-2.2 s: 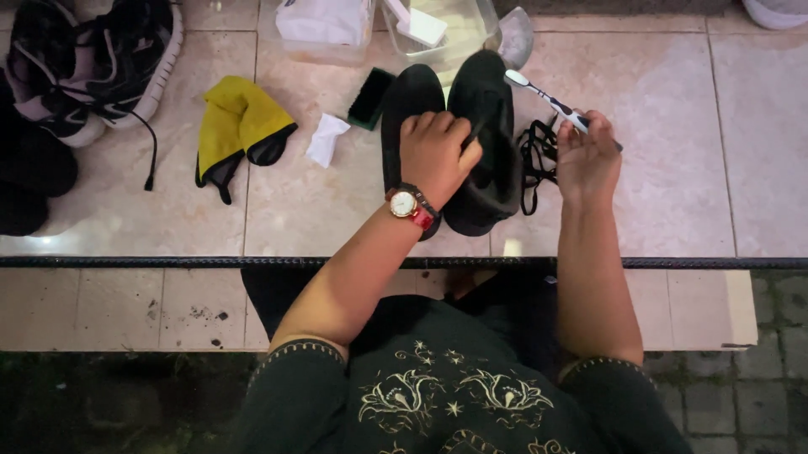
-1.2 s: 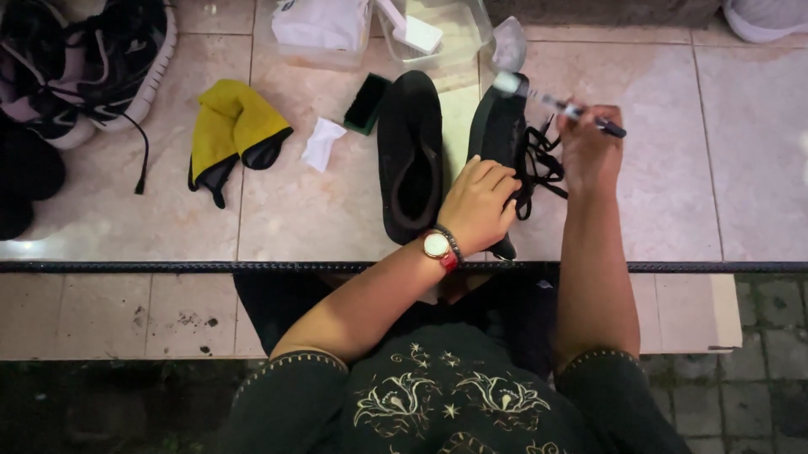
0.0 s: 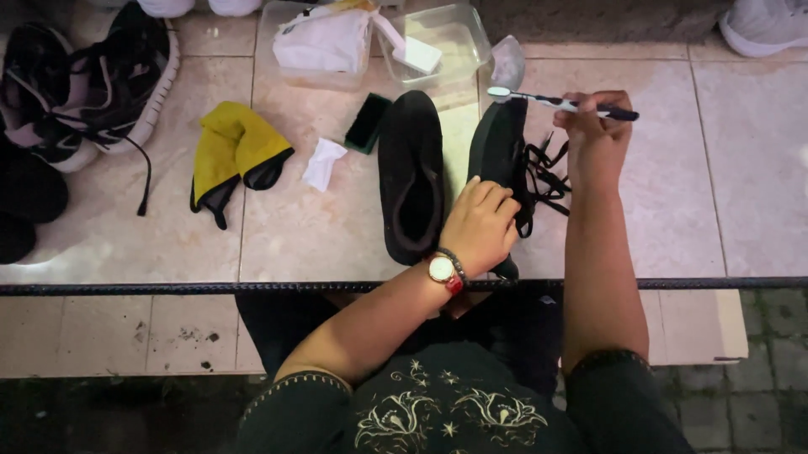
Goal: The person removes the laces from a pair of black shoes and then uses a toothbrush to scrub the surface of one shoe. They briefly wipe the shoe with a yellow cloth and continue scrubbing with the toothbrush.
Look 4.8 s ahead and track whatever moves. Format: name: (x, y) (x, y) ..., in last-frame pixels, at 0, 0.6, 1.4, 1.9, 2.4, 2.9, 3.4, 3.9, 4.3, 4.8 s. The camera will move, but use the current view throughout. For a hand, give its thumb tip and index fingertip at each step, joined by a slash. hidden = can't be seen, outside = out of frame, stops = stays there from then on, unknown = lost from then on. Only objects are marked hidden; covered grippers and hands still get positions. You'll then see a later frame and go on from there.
black and white toothbrush: (563, 103) (570, 127) (534, 152) (542, 142) (551, 91) (542, 97) (530, 129) (539, 132) (551, 102) (556, 90)
black shoe: (497, 179) (503, 182) (487, 166) stops
left hand: (516, 220)/(515, 208) (531, 250)/(522, 218) (490, 237)/(506, 219) (493, 239)/(506, 221) (487, 252)/(501, 220) stops
right hand: (577, 98)/(584, 107) (596, 125)/(599, 133) (567, 142)/(562, 145) (573, 132)/(573, 139) (576, 92)/(576, 97) (565, 95)/(565, 100) (557, 122)/(556, 130) (556, 125)/(565, 130) (565, 104)/(572, 108) (573, 93)/(580, 96)

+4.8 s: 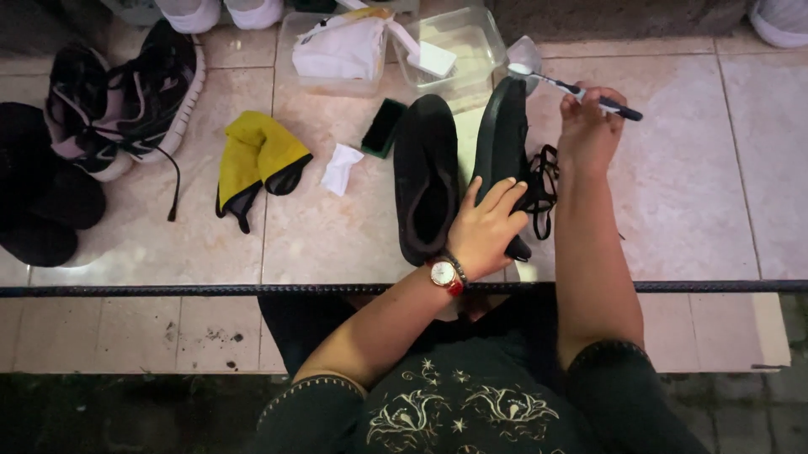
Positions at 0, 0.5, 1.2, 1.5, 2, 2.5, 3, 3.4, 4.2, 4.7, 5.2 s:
black and white toothbrush: (574, 91) (557, 101) (568, 94) (549, 115) (541, 136) (552, 138) (564, 122) (571, 98) (546, 131) (549, 141) (560, 134)
right hand: (592, 93)/(599, 95) (574, 98)/(581, 104) (583, 91)/(591, 96) (570, 103)/(571, 107) (561, 123)/(565, 127) (578, 124)/(580, 131) (590, 112)/(592, 119) (590, 96)/(596, 101) (573, 120)/(573, 126) (573, 127)/(576, 134) (583, 125)/(584, 131)

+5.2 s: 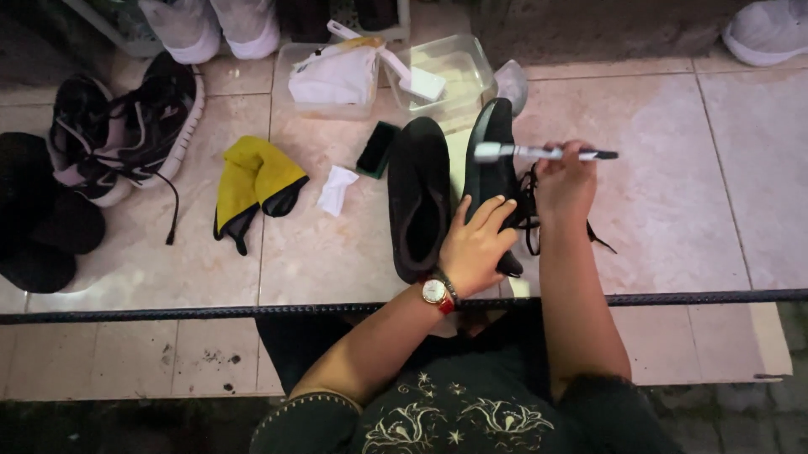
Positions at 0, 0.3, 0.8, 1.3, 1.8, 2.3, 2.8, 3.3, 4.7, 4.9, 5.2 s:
black and white toothbrush: (547, 153) (539, 136) (549, 119) (558, 112) (548, 123) (565, 120) (532, 164) (544, 166) (543, 160) (582, 134) (543, 169)
right hand: (569, 143)/(570, 149) (560, 129)/(560, 139) (569, 115)/(571, 120) (578, 111)/(577, 114) (578, 118)/(576, 124) (580, 119)/(582, 126) (549, 154)/(554, 154) (567, 150)/(566, 155) (553, 144)/(559, 149) (597, 127)/(600, 132) (550, 152)/(557, 156)

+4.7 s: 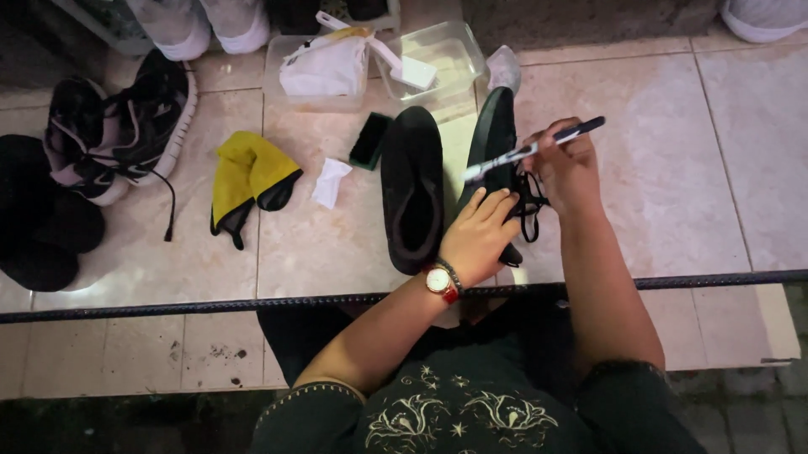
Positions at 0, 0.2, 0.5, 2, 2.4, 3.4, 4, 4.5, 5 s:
black and white toothbrush: (535, 148) (574, 120) (535, 156) (565, 124) (550, 116) (542, 100) (549, 96) (539, 112) (538, 136)
right hand: (545, 131)/(551, 136) (589, 111)/(592, 117) (541, 139)/(549, 143) (580, 119)/(584, 122) (568, 110)/(573, 112) (563, 98)/(562, 101) (566, 94)/(569, 97) (554, 114)/(556, 120) (558, 132)/(560, 136)

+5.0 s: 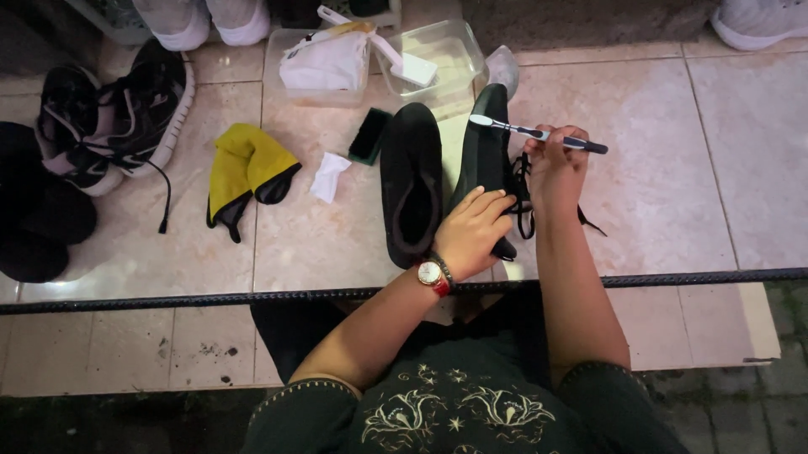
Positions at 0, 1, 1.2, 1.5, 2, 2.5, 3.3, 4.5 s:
black and white toothbrush: (538, 134) (544, 109) (540, 117) (538, 133) (536, 107) (528, 140) (538, 118) (537, 113)
right hand: (557, 130)/(559, 134) (555, 110)/(563, 117) (552, 116)/(559, 123) (551, 132)/(557, 137) (552, 107)/(556, 114) (545, 134)/(552, 135) (560, 112)/(557, 116) (552, 105)/(555, 110)

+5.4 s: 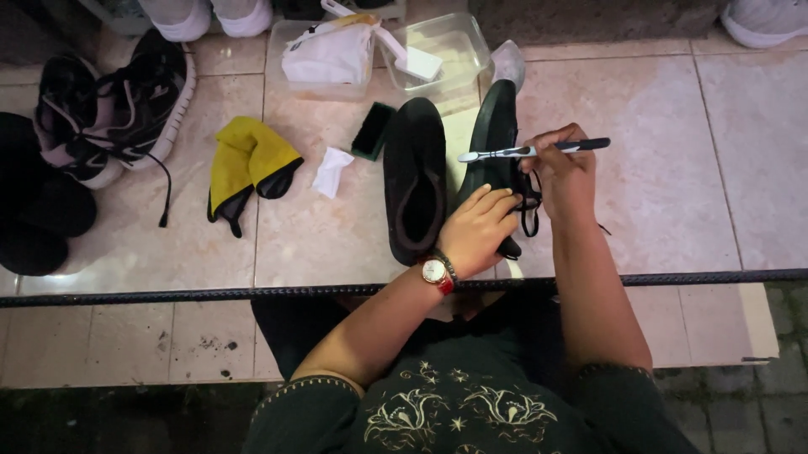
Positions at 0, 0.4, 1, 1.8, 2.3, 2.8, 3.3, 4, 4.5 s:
black and white toothbrush: (534, 150) (539, 155) (542, 152) (536, 163) (536, 168) (541, 155) (535, 70) (502, 51) (517, 45)
left hand: (506, 239)/(512, 225) (510, 237)/(516, 225) (505, 238)/(512, 225) (504, 242)/(512, 225) (504, 240)/(511, 225) (505, 240)/(511, 226) (495, 254)/(506, 228) (498, 239)/(509, 227) (498, 241)/(511, 226)
right hand: (537, 140)/(543, 145) (544, 149)/(551, 155) (549, 144)/(553, 150) (536, 147)/(544, 152) (541, 151)/(548, 156) (550, 139)/(552, 147) (548, 68)/(553, 72) (505, 47)/(514, 45) (532, 52)/(539, 53)

